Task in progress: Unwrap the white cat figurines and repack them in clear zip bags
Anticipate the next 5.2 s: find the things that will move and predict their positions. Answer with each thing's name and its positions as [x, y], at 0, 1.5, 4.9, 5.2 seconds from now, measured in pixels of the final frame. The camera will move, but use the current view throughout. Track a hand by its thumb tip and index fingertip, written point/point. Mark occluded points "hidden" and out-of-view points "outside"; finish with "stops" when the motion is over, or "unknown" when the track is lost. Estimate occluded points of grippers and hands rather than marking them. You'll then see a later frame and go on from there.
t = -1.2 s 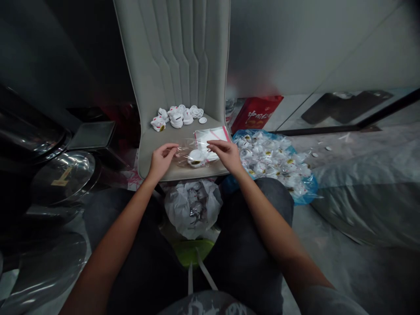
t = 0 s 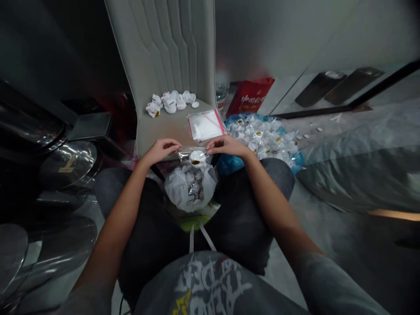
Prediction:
clear zip bag with white cat figurine: [196, 157] [243, 150] hidden hidden
left hand: [180, 149]/[181, 149] [217, 162]/[218, 164] [177, 169]/[173, 169] [190, 148]/[188, 151]
right hand: [208, 155]/[206, 152] [234, 141]/[232, 141] [195, 155]/[191, 154] [201, 142]/[199, 139]

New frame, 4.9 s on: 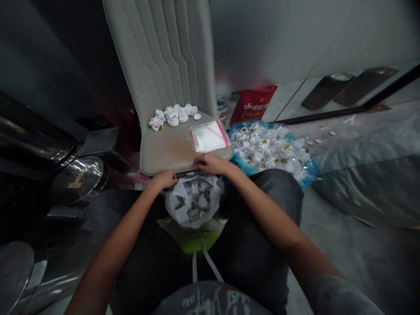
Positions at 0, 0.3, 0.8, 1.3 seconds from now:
empty clear zip bag: hidden [197, 145] [178, 143] [185, 146]
left hand: [181, 181]/[177, 182] [192, 160]/[191, 163] [184, 142]/[183, 142] [181, 144]/[179, 141]
right hand: [198, 167]/[194, 166] [204, 153]/[203, 150] [187, 153]/[184, 149] [195, 141]/[194, 138]

